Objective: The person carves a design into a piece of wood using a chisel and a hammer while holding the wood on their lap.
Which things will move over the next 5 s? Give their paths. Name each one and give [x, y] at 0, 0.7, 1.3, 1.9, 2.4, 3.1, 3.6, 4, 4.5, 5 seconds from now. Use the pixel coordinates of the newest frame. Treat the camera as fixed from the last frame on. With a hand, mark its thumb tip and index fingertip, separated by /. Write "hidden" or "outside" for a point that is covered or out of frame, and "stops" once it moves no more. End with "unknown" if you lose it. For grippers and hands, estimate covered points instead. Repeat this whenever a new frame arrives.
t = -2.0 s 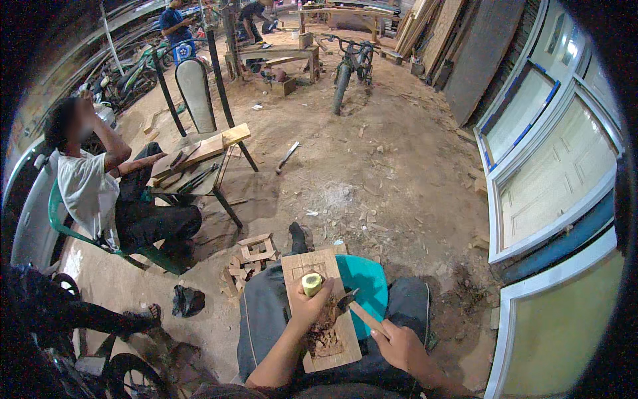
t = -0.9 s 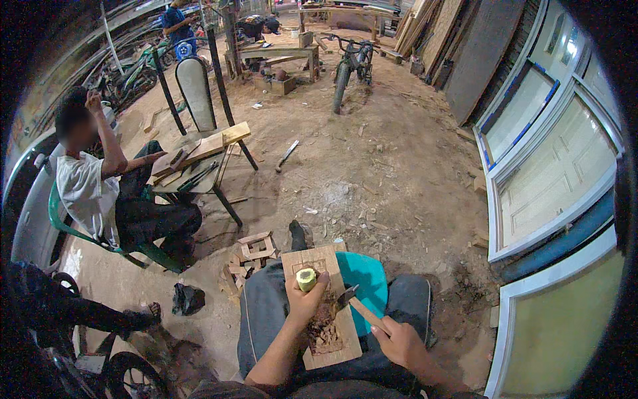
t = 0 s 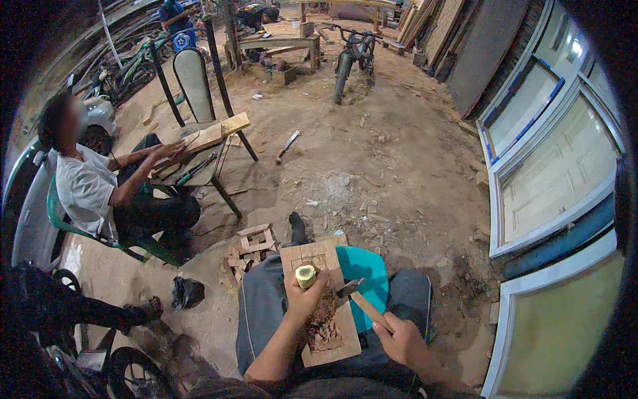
chisel with yellow handle: [307, 279] [296, 281] [271, 272] [289, 274] [285, 274] [322, 265] [329, 273] stops
hammer with wooden handle: [370, 310] [370, 318] [383, 315] [381, 320] [380, 321] [391, 313] [379, 283] [425, 276] [379, 290] [429, 275]
left hand: [325, 270]/[320, 278] [318, 272]/[311, 276] [288, 262]/[285, 265] [311, 267]/[304, 271] [307, 266]/[303, 271] [342, 266]/[338, 269] [350, 276]/[347, 271] stops
right hand: [375, 326]/[384, 326] [373, 331]/[383, 327] [379, 327]/[379, 324] [376, 329]/[379, 328] [374, 330]/[375, 327] [388, 315]/[383, 316] [373, 294]/[376, 276] [395, 292]/[399, 288] [381, 293]/[391, 294] [408, 285]/[413, 296]

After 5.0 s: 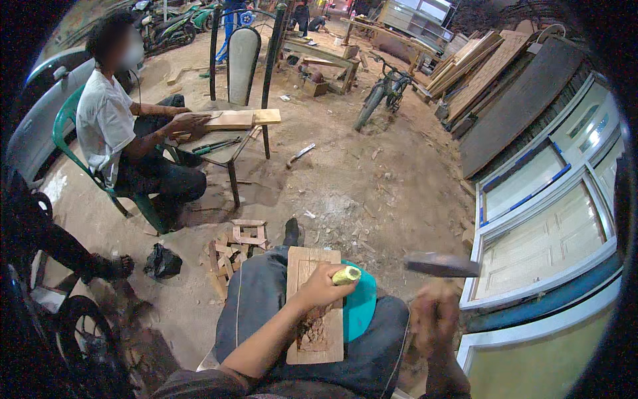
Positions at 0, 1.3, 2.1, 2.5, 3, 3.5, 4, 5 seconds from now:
hammer with wooden handle: [438, 291] [401, 330] [372, 314] [369, 316] [367, 313] [368, 312] [401, 310] [461, 299]
left hand: [355, 285]/[353, 279] [352, 285]/[347, 284] [348, 286]/[343, 285] [348, 287]/[341, 285] [346, 285]/[337, 285] [345, 283]/[335, 286] [355, 288]/[349, 286] [355, 289]/[354, 281]
right hand: [421, 297]/[420, 307] [385, 335]/[384, 335] [363, 335]/[366, 331] [361, 335]/[364, 330] [357, 337]/[361, 336] [355, 339]/[357, 342] [387, 341]/[389, 335] [428, 339]/[424, 332]

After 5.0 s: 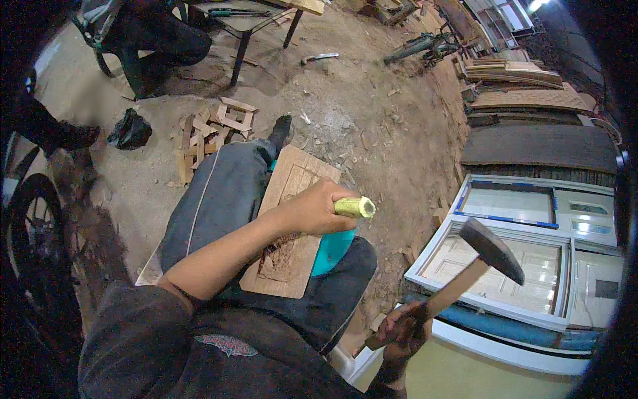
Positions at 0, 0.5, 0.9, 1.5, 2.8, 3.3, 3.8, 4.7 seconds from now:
chisel with yellow handle: [342, 207] [344, 210] [324, 177] [298, 185] [305, 178] stops
hammer with wooden handle: [455, 288] [462, 314] [378, 269] [318, 247] [319, 267] stops
left hand: [352, 225]/[352, 215] [355, 228]/[356, 216] [349, 184]/[341, 187] [306, 158]/[306, 133] unknown
right hand: [405, 312]/[401, 303] [402, 319]/[398, 312] [365, 295]/[352, 296] [316, 283]/[323, 272] [359, 305]/[361, 304] [327, 297]/[323, 298] [332, 299]/[327, 295] [372, 331]/[371, 321]

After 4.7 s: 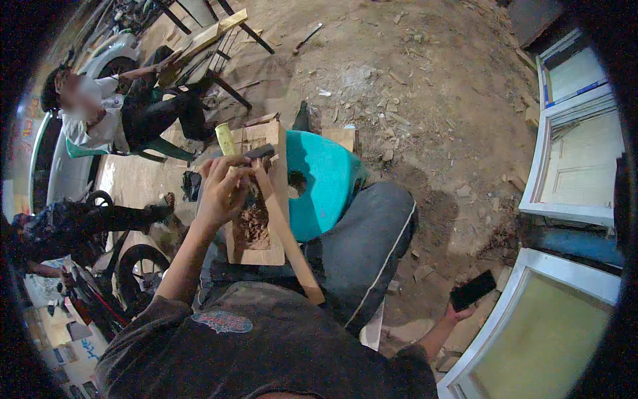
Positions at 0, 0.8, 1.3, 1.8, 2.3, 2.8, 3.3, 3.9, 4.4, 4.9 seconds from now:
black smartphone: [473, 290] [484, 315] [483, 311] [485, 310] [485, 308] [486, 299] [478, 300] [481, 303] [478, 301] [475, 298]
left hand: [244, 181]/[251, 170] [255, 184]/[262, 169] stops
right hand: [480, 297]/[478, 283] [489, 316]/[487, 303] [490, 319]/[491, 301] [490, 319]/[492, 299] [489, 318]/[492, 298] [496, 310]/[496, 294] [500, 308]/[497, 293] [503, 311]/[499, 295] [501, 305]/[498, 289] [500, 301]/[495, 287]

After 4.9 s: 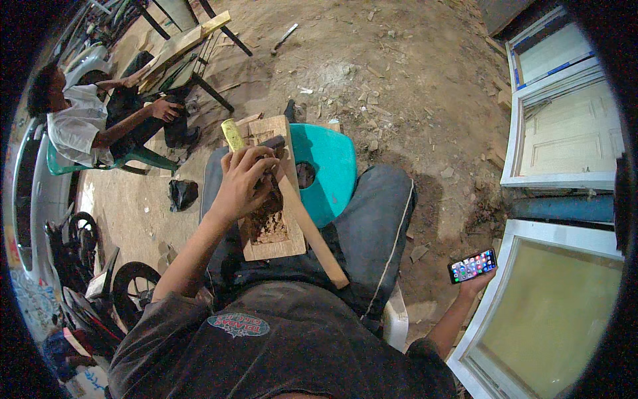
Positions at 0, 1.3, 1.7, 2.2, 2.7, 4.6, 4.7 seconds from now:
black smartphone: [472, 266] [481, 263] [472, 260] [449, 259] [426, 259] hidden hidden
left hand: [266, 180]/[275, 161] [265, 179]/[275, 160] [265, 180]/[275, 161] [262, 180]/[271, 160] [256, 174]/[266, 160] [220, 193]/[230, 176] [218, 194]/[226, 177]
right hand: [496, 265]/[489, 253] [493, 270]/[493, 252] [479, 268]/[478, 249] [459, 264]/[453, 248] [425, 248]/[436, 253] [464, 320]/[511, 323] [442, 322]/[486, 328]

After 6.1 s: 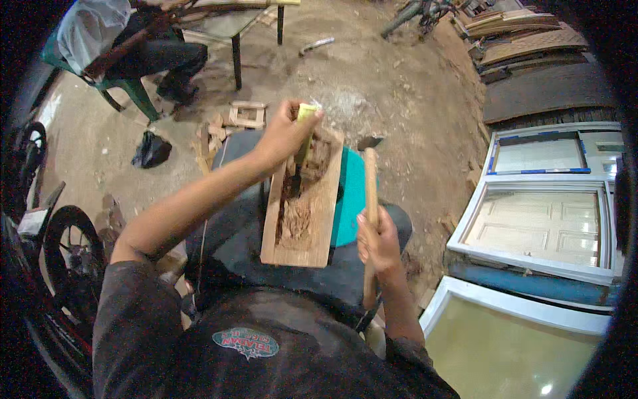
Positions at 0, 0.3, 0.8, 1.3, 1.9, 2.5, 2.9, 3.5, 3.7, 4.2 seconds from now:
chisel with yellow handle: [303, 142] [318, 131] [311, 129] [313, 124] [314, 125] [318, 128] [328, 139] [334, 140] [333, 143] [336, 146]
hammer with wooden handle: [372, 204] [392, 212] [391, 214] [372, 213] [374, 213] [373, 213] [381, 215] [388, 224] [423, 204] [470, 163]
left hand: [320, 114]/[308, 112] [352, 113]/[342, 117] [338, 115]/[331, 117] [342, 119]/[331, 123] [343, 120]/[334, 125] [346, 126]/[333, 130] [356, 145]/[343, 146] [355, 152]/[345, 152] stops
right hand: [356, 224]/[361, 220] [379, 231]/[377, 218] [377, 224]/[376, 208] [363, 225]/[367, 215] [364, 217]/[368, 211] [364, 215]/[365, 211] [373, 222]/[371, 212] [385, 217]/[378, 217] [425, 189]/[409, 187] [485, 161]/[465, 148]

